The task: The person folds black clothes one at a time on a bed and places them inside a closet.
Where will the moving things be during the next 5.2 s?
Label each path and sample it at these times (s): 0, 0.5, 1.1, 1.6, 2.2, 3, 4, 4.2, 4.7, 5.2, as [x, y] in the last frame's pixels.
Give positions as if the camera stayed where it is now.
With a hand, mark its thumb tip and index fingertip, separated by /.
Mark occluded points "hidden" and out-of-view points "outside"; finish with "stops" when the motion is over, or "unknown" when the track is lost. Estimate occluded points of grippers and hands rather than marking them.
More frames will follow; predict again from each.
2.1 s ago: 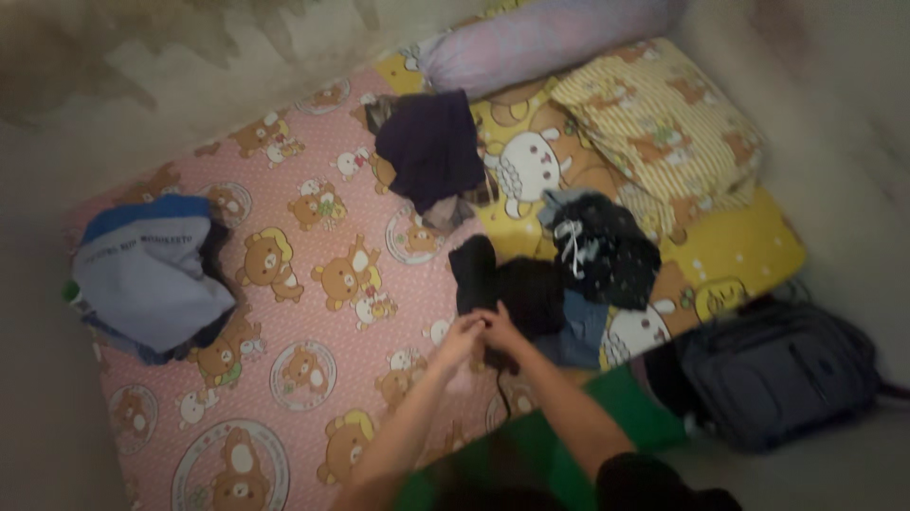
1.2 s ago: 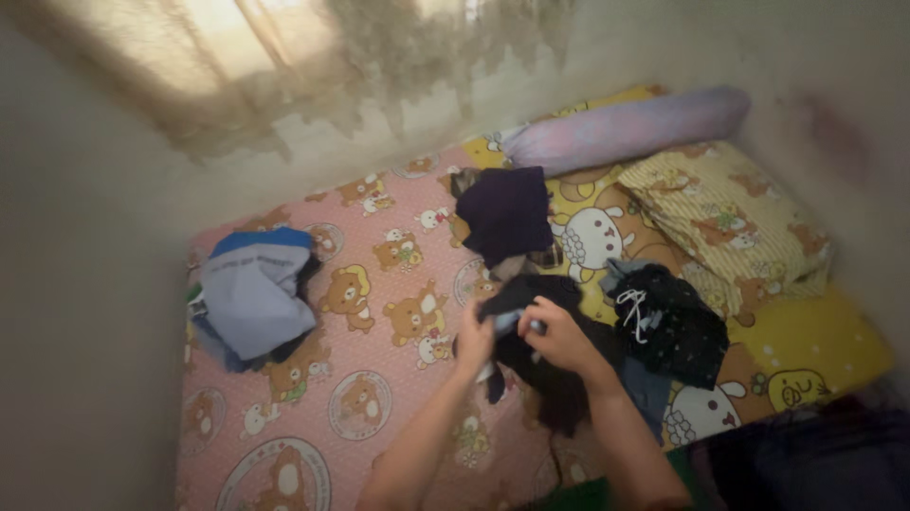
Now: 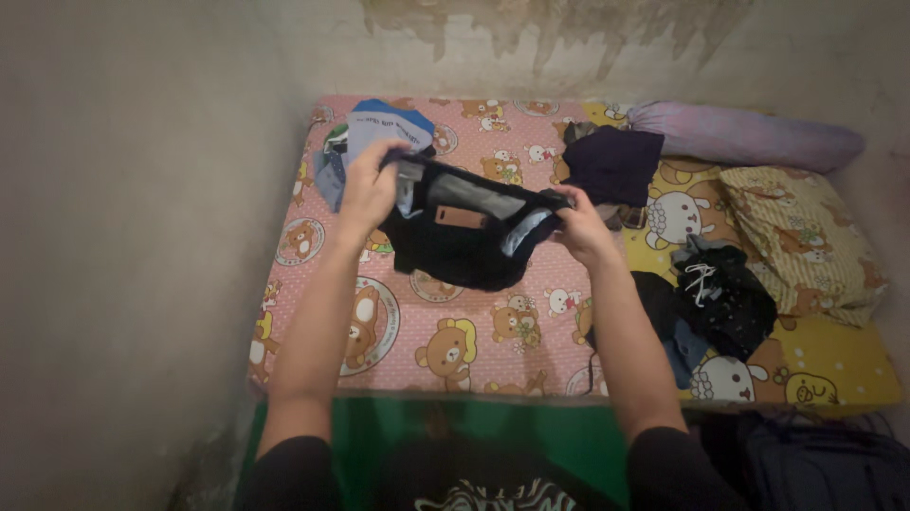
black shorts with brown patch: [462, 238] [467, 297] [484, 333] [510, 325] [519, 321] [515, 312] [508, 130] [503, 148] [495, 279] [500, 314]
left hand: [391, 160]/[400, 142] [445, 191]/[441, 178] [482, 255]/[479, 242] [403, 306]/[405, 289] [415, 286]/[432, 261] [419, 237]/[410, 218] [437, 117]/[437, 108] [435, 176]/[439, 162] [435, 348]/[437, 348] [430, 381]/[432, 376]
right hand: [551, 203]/[557, 187] [536, 297]/[534, 299] [509, 297]/[509, 278] [586, 265]/[581, 242] [619, 269]/[610, 257] [605, 279]/[605, 268] [589, 141]/[593, 132] [578, 197]/[578, 185] [545, 353]/[548, 344] [562, 394]/[558, 383]

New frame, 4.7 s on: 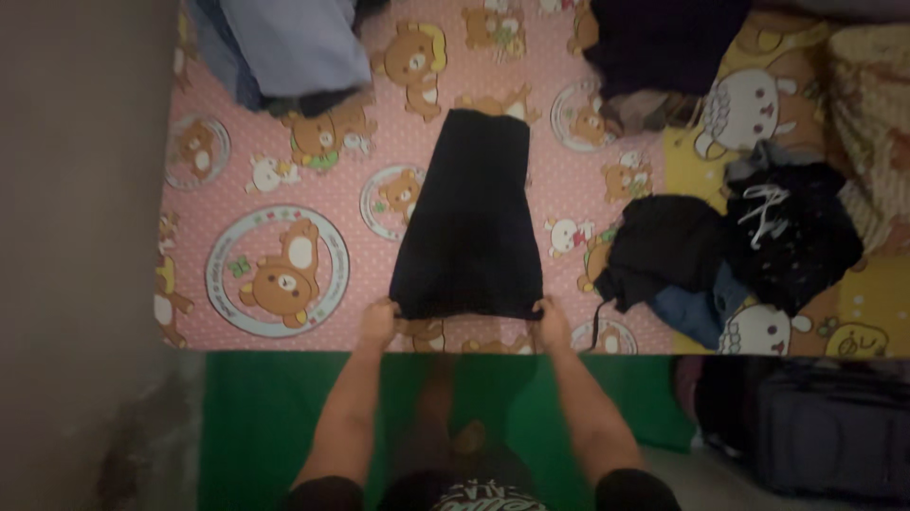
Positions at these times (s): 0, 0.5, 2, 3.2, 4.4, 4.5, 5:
black shorts with brown patch: [471, 224] [476, 269] [498, 195] [490, 207] [504, 212] [519, 219] [516, 344]
left hand: [394, 310]/[397, 310] [389, 351]/[392, 342] [490, 166]/[491, 156] [456, 199]/[425, 194] [438, 221]/[452, 205] [443, 224]/[457, 205] [422, 362]/[441, 331]
right hand: [531, 318]/[537, 307] [548, 363]/[544, 349] [535, 219]/[524, 219] [531, 209]/[548, 220] [577, 231]/[558, 225] [604, 240]/[578, 227] [621, 343]/[586, 327]

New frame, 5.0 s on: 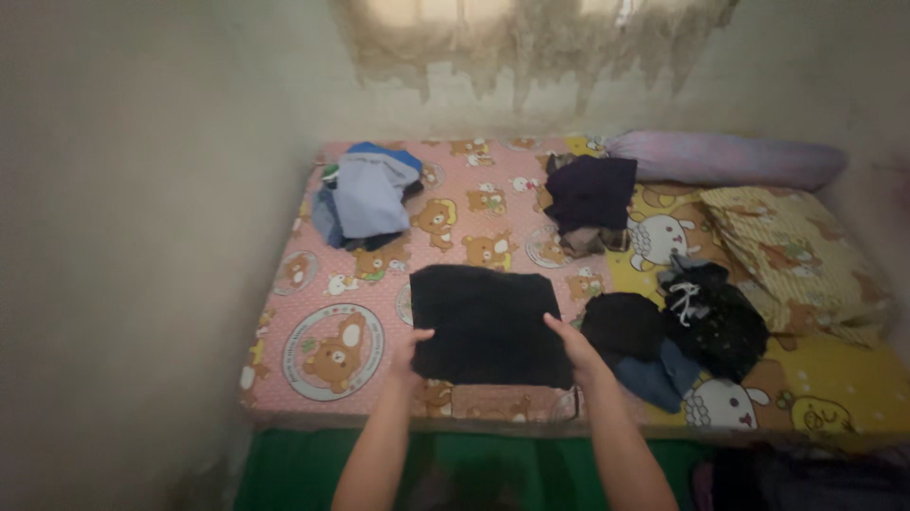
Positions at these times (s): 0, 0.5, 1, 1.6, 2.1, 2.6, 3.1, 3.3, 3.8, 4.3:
black shorts with brown patch: [488, 325] [412, 396] outside outside hidden hidden hidden hidden hidden hidden
left hand: [431, 332]/[444, 320] [355, 446]/[368, 409] outside outside unknown
right hand: [547, 318]/[532, 320] [476, 364]/[459, 367] outside outside unknown

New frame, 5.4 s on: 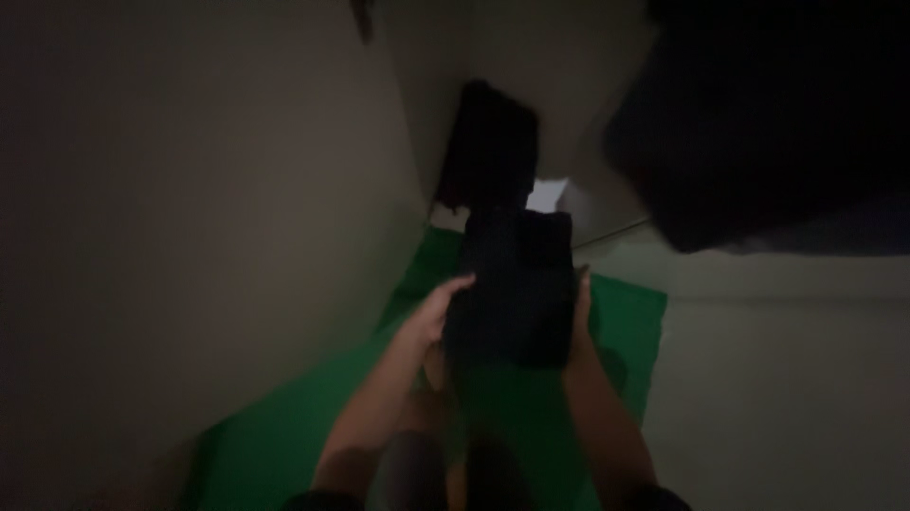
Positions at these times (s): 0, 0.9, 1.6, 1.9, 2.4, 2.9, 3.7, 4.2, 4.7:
black shorts with brown patch: [512, 288] [503, 240] [486, 168] stops
left hand: [469, 276]/[481, 285] [465, 279]/[471, 273] [485, 227]/[482, 222] [508, 216]/[505, 207] [541, 269]/[539, 242] [523, 283]/[521, 253] [498, 341]/[495, 324] outside/[544, 401] outside
right hand: [589, 267]/[549, 258] [552, 244]/[544, 232] [505, 218]/[494, 218] [525, 227]/[508, 212] [538, 273]/[536, 248] [521, 285]/[521, 262] [511, 341]/[501, 327] [578, 466]/[550, 396] outside

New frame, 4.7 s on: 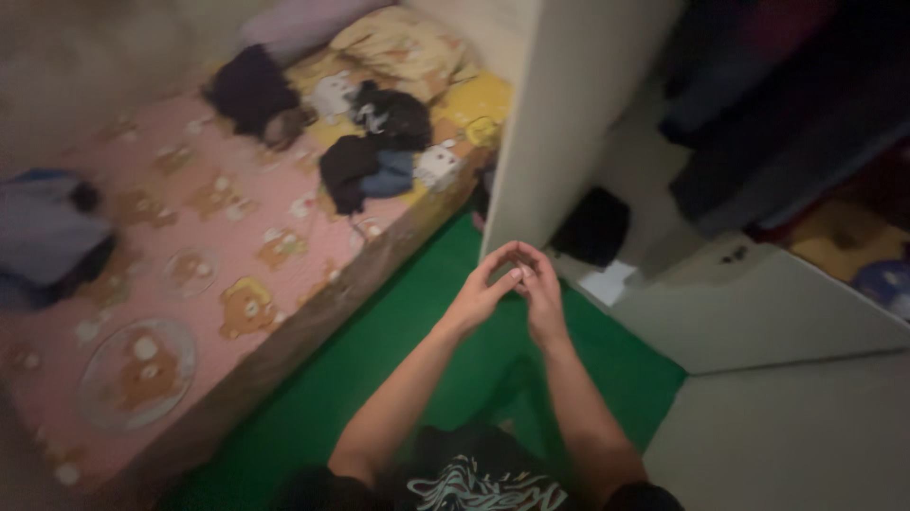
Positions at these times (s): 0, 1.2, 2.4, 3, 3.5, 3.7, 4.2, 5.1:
black drawstring pants: [347, 170] [347, 170] [347, 170] [335, 159] [249, 121] [181, 123] [101, 177] [126, 166]
left hand: [516, 273]/[514, 245] [276, 249]/[284, 235] [337, 161]/[343, 163] [310, 151]/[307, 148] [233, 145]/[246, 148] [169, 152]/[199, 154] [103, 204]/[119, 205] [107, 190]/[126, 172]
right hand: [528, 268]/[520, 248] [292, 247]/[289, 235] [363, 186]/[357, 194] [339, 164]/[344, 173] [261, 122]/[264, 133] [255, 158]/[259, 163] [138, 163]/[134, 158] [192, 157]/[183, 167]

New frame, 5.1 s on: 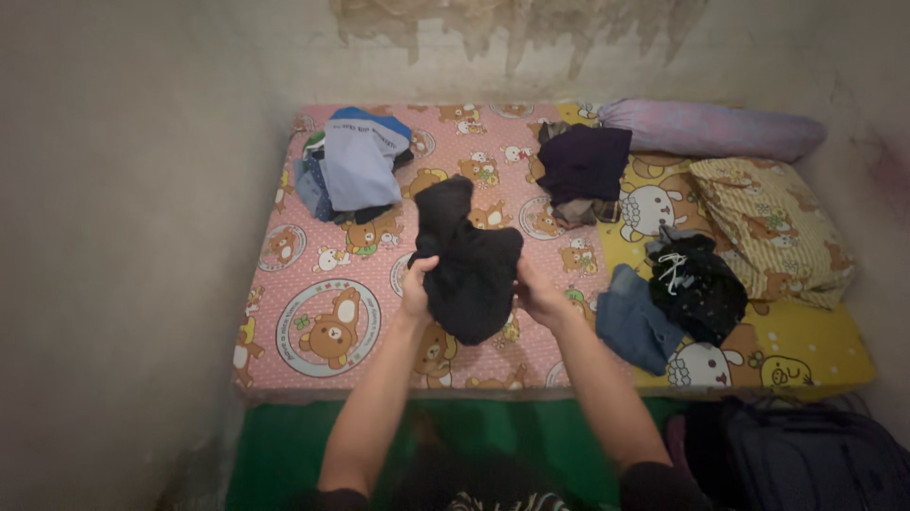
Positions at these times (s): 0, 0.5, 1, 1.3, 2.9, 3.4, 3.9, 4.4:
black drawstring pants: [466, 265] [539, 309] [550, 342] [554, 325] outside [479, 180] [481, 268] [487, 255]
left hand: [433, 258]/[458, 245] [469, 317]/[460, 301] [484, 305]/[500, 283] [475, 251]/[463, 239] outside [433, 259]/[434, 248] [436, 396]/[433, 386] [448, 322]/[452, 317]
right hand: [518, 263]/[499, 253] [559, 246]/[586, 177] [627, 268]/[649, 194] [622, 249]/[657, 212] outside [535, 254]/[535, 244] [532, 398]/[530, 384] [539, 326]/[533, 321]

